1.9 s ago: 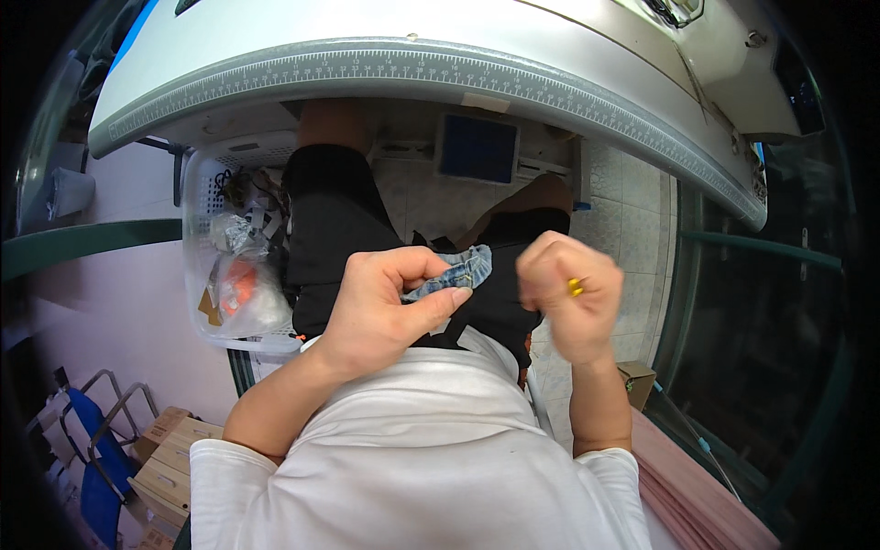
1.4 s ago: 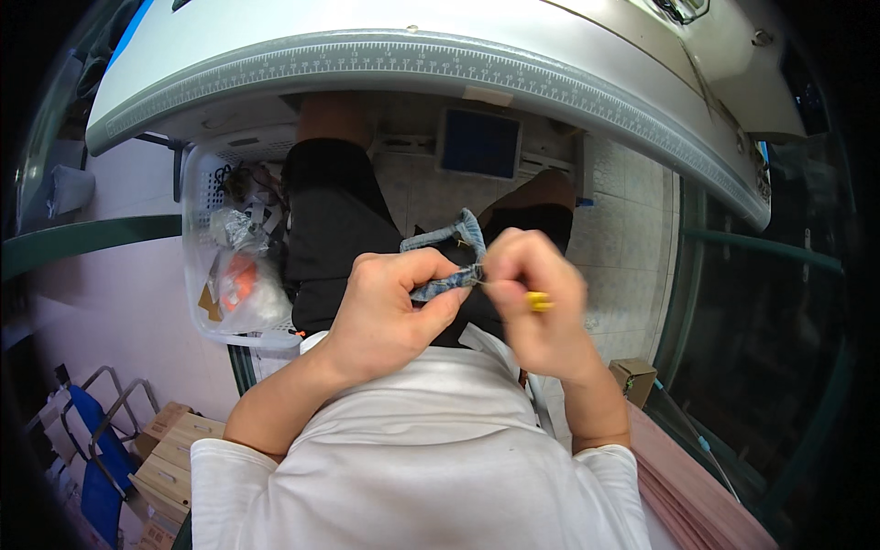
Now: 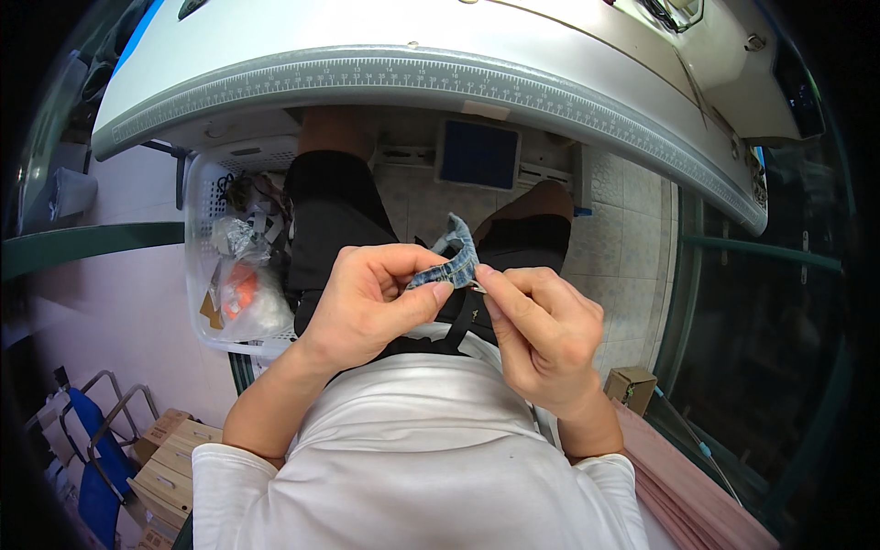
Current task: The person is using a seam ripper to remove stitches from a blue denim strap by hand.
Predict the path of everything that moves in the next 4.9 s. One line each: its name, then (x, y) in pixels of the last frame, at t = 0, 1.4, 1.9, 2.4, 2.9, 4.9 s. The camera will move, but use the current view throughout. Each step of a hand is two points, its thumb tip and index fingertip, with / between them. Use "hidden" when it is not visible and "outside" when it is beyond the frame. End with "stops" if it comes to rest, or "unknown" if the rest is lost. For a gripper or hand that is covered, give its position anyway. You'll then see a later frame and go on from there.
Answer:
yellow seam ripper: (480, 289) (489, 333) (507, 299) hidden hidden (534, 271)
left hand: (445, 290)/(455, 282) (459, 300)/(471, 303) (430, 290)/(443, 287) (439, 290)/(448, 284) (437, 289)/(444, 283) (436, 285)/(438, 286)
right hand: (494, 302)/(483, 270) (507, 300)/(473, 257) (496, 308)/(487, 266) (485, 303)/(460, 274) (479, 309)/(455, 273) (485, 267)/(489, 285)

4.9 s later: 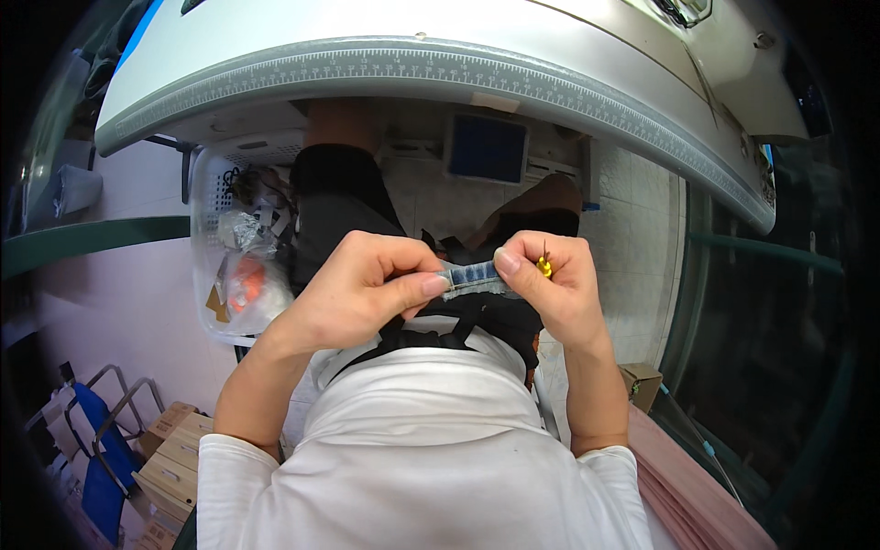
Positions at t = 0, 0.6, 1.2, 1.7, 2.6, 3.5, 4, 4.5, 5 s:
blue denim strap: (472, 276) (463, 274) (475, 274) (415, 237) (421, 257) (439, 263) (433, 262) (436, 268) (456, 265)
yellow seam ripper: (545, 265) (530, 304) (556, 277) (551, 179) (506, 244) (524, 261) (521, 283) (517, 308) (526, 286)
left hand: (445, 279)/(447, 280) (456, 268)/(450, 304) (466, 273)/(466, 294) (388, 224)/(385, 249) (395, 272)/(411, 244) (421, 259)/(433, 239) (415, 272)/(435, 248) (424, 259)/(448, 223) (423, 275)/(447, 242)
right hand: (495, 261)/(498, 280) (470, 291)/(488, 283) (503, 265)/(515, 267) (531, 181)/(527, 175) (452, 232)/(451, 262) (469, 255)/(461, 274) (478, 286)/(473, 265) (442, 276)/(463, 265) (484, 253)/(501, 255)

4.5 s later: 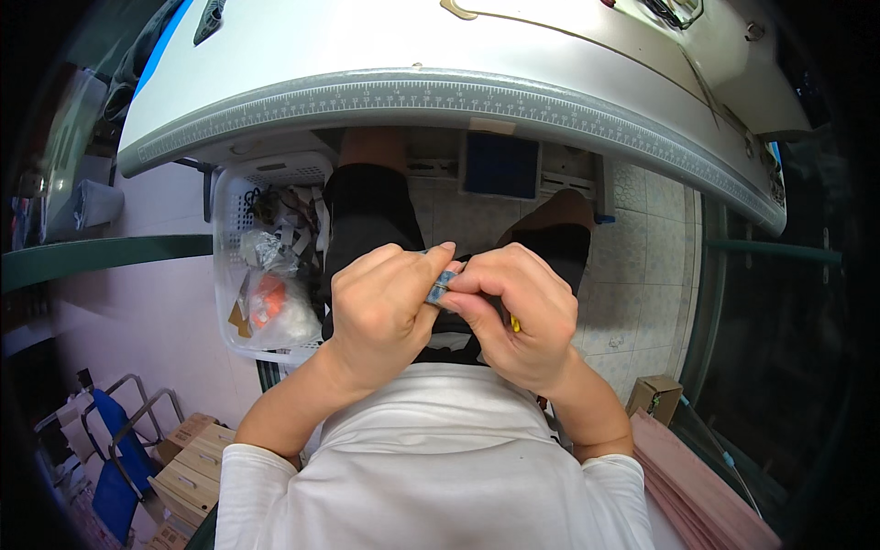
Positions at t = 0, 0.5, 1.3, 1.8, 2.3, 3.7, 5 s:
blue denim strap: (440, 287) (460, 283) (427, 243) (481, 205) (441, 245) (448, 266) (431, 264)
yellow seam ripper: (516, 323) (526, 302) (506, 240) (637, 49) stops
left hand: (430, 278)/(451, 245) (430, 294)/(450, 262) (402, 236)/(399, 232) (465, 185)/(471, 181) (433, 226)/(441, 218) (446, 276)/(448, 271) (399, 272)/(420, 248)
right hand: (445, 294)/(464, 284) (486, 272)/(501, 273) (484, 242)/(489, 198) (548, 106)/(521, 90) (468, 228)/(467, 247) (476, 257)/(498, 259) (463, 272)/(468, 258)

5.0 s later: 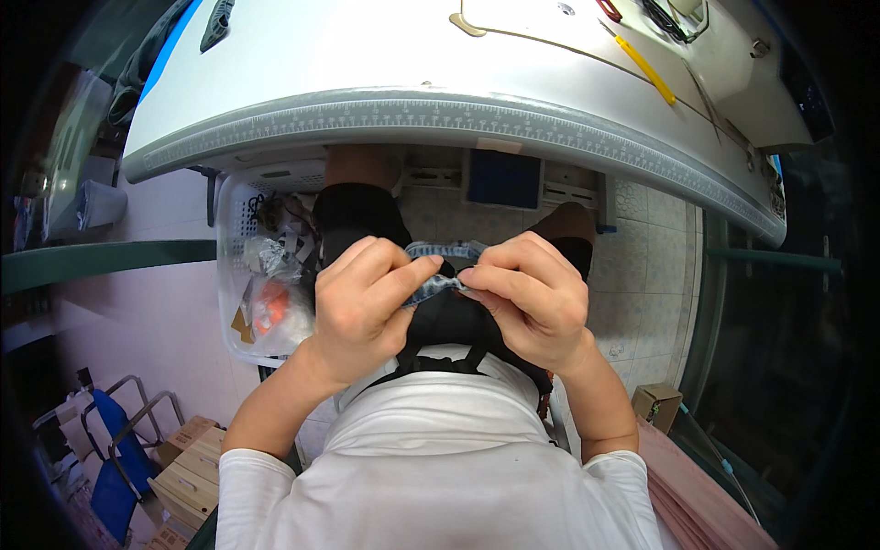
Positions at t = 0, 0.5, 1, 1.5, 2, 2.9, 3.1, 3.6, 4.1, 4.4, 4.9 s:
left hand: (406, 287)/(427, 265) (415, 300)/(415, 297) (419, 301)/(423, 294) (386, 303)/(409, 278) (415, 277)/(435, 255) (454, 289)/(455, 285) (449, 290)/(452, 282) (449, 290)/(446, 285) (450, 294)/(449, 288) (448, 285)/(460, 273) (416, 280)/(424, 281)
right hand: (468, 288)/(474, 277) (457, 300)/(467, 292) (477, 270)/(496, 271) (491, 254)/(498, 260) (460, 284)/(452, 268) (470, 288)/(487, 273) (459, 290)/(478, 281) (462, 290)/(481, 281) (484, 279)/(498, 280) (477, 273)/(491, 274) (503, 244)/(509, 239)

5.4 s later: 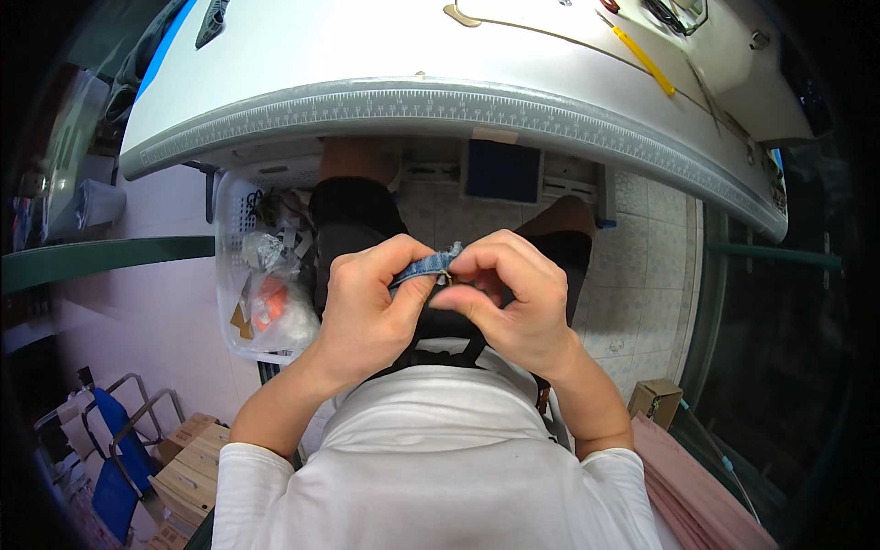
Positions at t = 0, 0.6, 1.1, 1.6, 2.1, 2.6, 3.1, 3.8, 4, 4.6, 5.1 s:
blue denim strap: (429, 265) (430, 263) (429, 264) (438, 276) (424, 289) (452, 296) (421, 238) (438, 259) stops
left hand: (429, 272)/(431, 270) (426, 268)/(433, 270) (409, 263)/(416, 250) (392, 291)/(405, 283) (402, 310)/(406, 314) (417, 295)/(433, 269) (373, 255)/(410, 220) (439, 264)/(438, 267) (440, 264)/(442, 264) (440, 267)/(441, 270) (436, 268)/(437, 274)
right hand: (441, 290)/(465, 278) (468, 243)/(476, 242) (464, 273)/(462, 259) (476, 291)/(479, 275) (447, 295)/(453, 290) (475, 269)/(485, 271) (497, 240)/(499, 216) (472, 251)/(478, 241) (450, 272)/(471, 259) (473, 254)/(492, 257) (499, 230)/(491, 216)

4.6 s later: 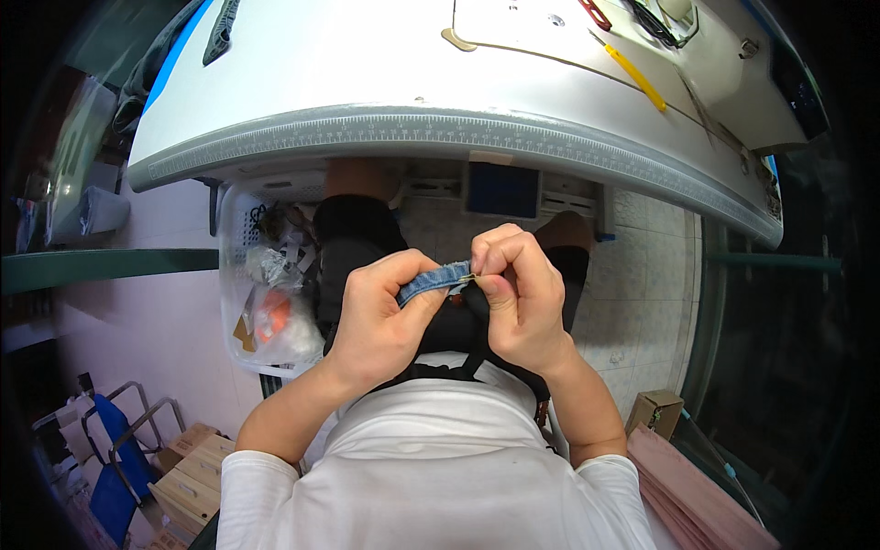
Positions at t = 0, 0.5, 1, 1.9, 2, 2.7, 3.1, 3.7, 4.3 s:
blue denim strap: (436, 278) (433, 278) (436, 277) (425, 292) (425, 293) (428, 291) (428, 295) (435, 293) (437, 290)
left hand: (441, 284)/(441, 286) (437, 285)/(437, 291) (402, 277)/(423, 253) (431, 284)/(415, 293) (429, 283)/(416, 291) (426, 282)/(399, 289) (436, 282)/(408, 289) (414, 290)/(402, 285) (421, 294)/(427, 265)
right hand: (472, 272)/(490, 275) (498, 247)/(491, 234) (474, 292)/(474, 281) (437, 290)/(451, 288) (438, 288)/(450, 287) (450, 301)/(460, 286) (441, 306)/(455, 297) (458, 303)/(480, 291) (478, 291)/(492, 295)

